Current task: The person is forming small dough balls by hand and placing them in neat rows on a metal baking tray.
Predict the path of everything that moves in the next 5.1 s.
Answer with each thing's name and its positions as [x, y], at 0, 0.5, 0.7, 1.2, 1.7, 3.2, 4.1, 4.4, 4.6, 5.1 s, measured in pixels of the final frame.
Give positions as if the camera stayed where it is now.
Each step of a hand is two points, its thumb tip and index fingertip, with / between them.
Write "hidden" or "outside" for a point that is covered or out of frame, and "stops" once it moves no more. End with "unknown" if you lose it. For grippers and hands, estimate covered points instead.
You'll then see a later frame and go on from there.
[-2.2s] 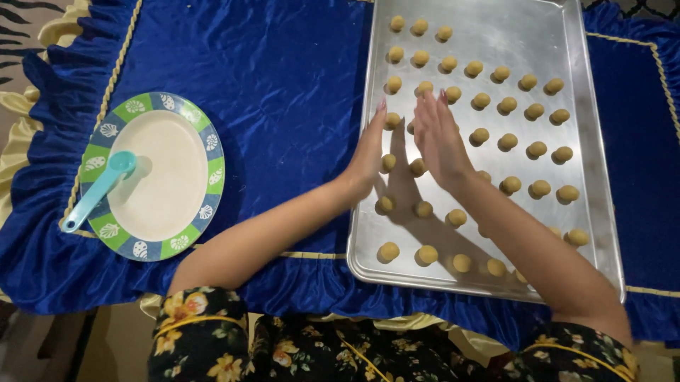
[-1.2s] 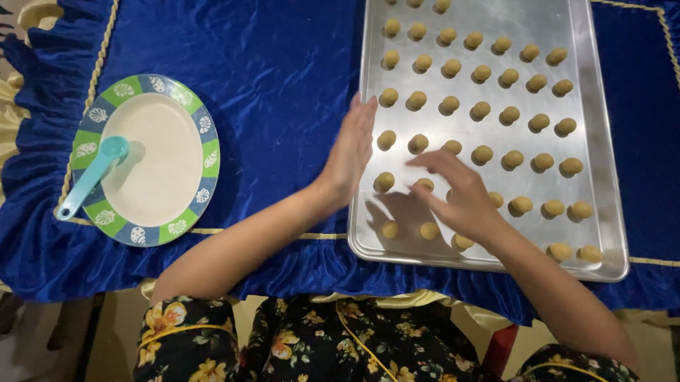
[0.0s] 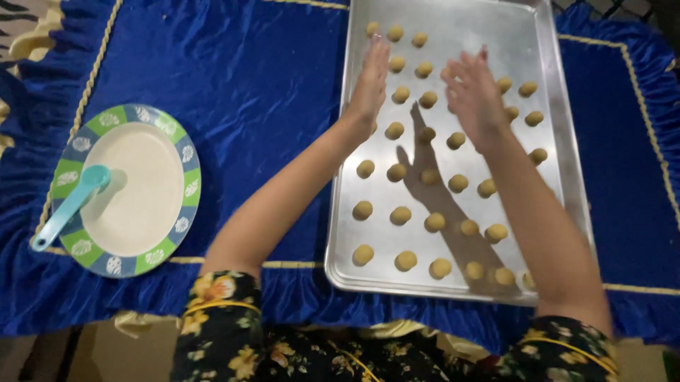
left hand: [373, 46]/[383, 40] [401, 24]/[404, 36] [403, 23]/[422, 43] outside outside [416, 44]/[416, 63] [415, 92]/[403, 105] [403, 93]/[398, 106] [395, 112]/[391, 126] [393, 138]/[394, 145]
right hand: [476, 60]/[461, 54] [421, 37]/[392, 39] [421, 34]/[391, 49] [450, 2]/[429, 18] outside/[419, 18] [435, 51]/[421, 60] [422, 101]/[403, 101] [439, 111]/[421, 106] [446, 132]/[422, 125] [423, 153]/[405, 144]

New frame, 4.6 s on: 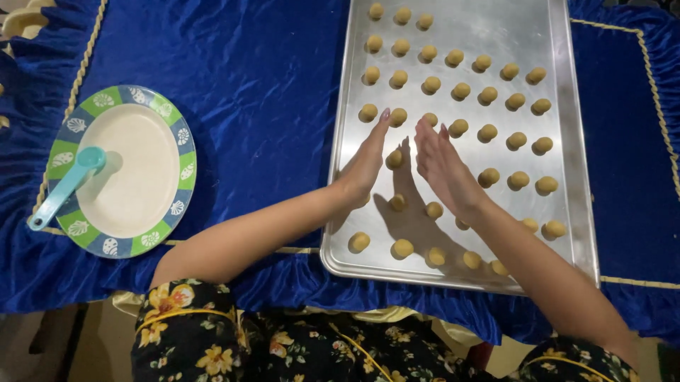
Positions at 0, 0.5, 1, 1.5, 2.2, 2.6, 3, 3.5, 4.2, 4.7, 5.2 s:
left hand: [391, 99]/[388, 113] [389, 127]/[391, 134] [382, 171]/[389, 167] [373, 193]/[383, 181] [365, 254]/[363, 246] [378, 225]/[379, 198] [396, 21]/[403, 7] outside outside outside/[442, 7] outside
right hand: [445, 121]/[421, 114] [420, 143]/[403, 133] [438, 186]/[416, 169] [423, 196]/[406, 174] [402, 254]/[396, 237] [424, 229]/[416, 195] [539, 51]/[514, 45] [470, 29]/[456, 32] [477, 22]/[452, 33] [462, 22]/[441, 44] [501, 15]/[472, 28]

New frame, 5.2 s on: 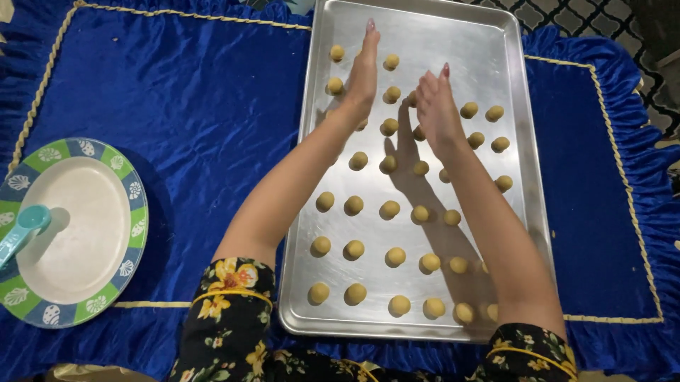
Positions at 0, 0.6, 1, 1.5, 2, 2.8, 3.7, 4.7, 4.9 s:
left hand: [372, 31]/[374, 25] [391, 32]/[391, 32] [394, 103]/[387, 107] [396, 114]/[393, 115] [390, 118]/[393, 108] [391, 191]/[385, 180] [356, 206]/[362, 194] [361, 300]/[368, 285] [356, 310]/[363, 305]
right hand: [447, 71]/[426, 74] [458, 111]/[431, 110] [449, 130]/[421, 129] [429, 103]/[412, 101] [417, 80]/[412, 79] [419, 192]/[407, 172] [410, 263]/[403, 241] [408, 298]/[399, 279] [402, 328]/[397, 303]

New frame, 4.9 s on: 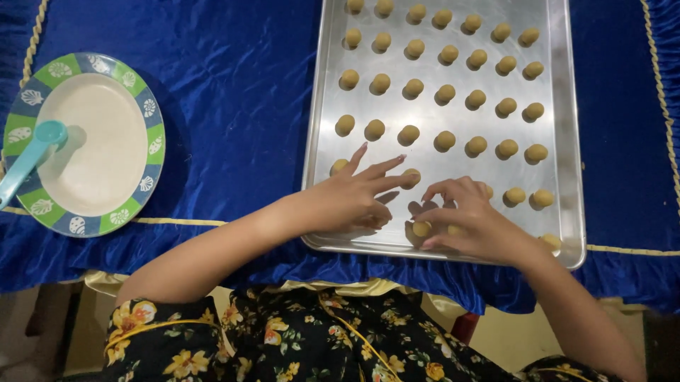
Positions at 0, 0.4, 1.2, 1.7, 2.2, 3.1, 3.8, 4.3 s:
left hand: [375, 229]/[382, 224] [374, 225]/[386, 209] [368, 159]/[379, 143] [419, 169]/[415, 162] [386, 103]/[399, 108] [392, 155]/[402, 145] [374, 94]/[379, 84] [354, 83]/[344, 65]
right hand: [422, 247]/[417, 223] [415, 233]/[411, 218] [465, 187]/[429, 171] [436, 186]/[422, 162] [490, 168]/[460, 141] [493, 172]/[450, 148] [491, 173]/[447, 149] [592, 131]/[603, 114]

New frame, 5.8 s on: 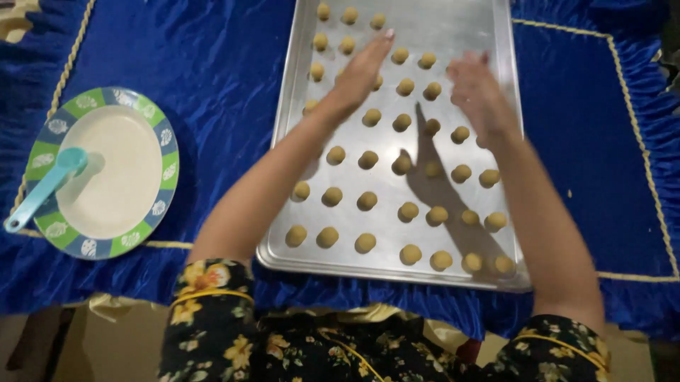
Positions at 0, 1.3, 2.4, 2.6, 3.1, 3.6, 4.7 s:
small yellow dough ball: [410, 254] [410, 254] [410, 254] [410, 254] [410, 254] [410, 254] [400, 242]
left hand: [389, 39]/[390, 30] [403, 32]/[403, 34] [391, 92]/[394, 107] [397, 127]/[396, 136] [327, 127]/[350, 132] [377, 194]/[388, 181] [351, 231]/[378, 228]
right hand: [478, 62]/[455, 59] [437, 55]/[421, 67] [447, 116]/[424, 107] [428, 148]/[414, 133] [411, 213]/[410, 202] [416, 208]/[400, 197] [407, 250]/[394, 237]

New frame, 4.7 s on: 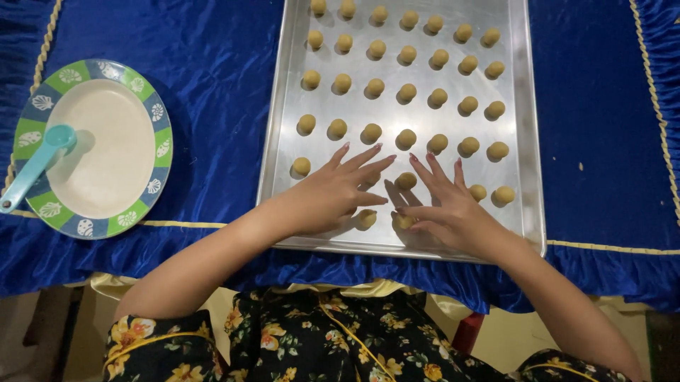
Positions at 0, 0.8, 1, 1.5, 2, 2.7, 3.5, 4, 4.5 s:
left hand: [353, 209]/[381, 206] outside outside outside [414, 25]/[409, 25] [419, 30]/[415, 31] outside outside outside
right hand: [410, 229]/[397, 216] [540, 20]/[514, 21] [527, 17]/[496, 22] [519, 21]/[484, 29] [526, 21]/[484, 30] [528, 24]/[488, 30] [473, 95]/[450, 82] [433, 123]/[424, 107] [514, 24]/[486, 21]

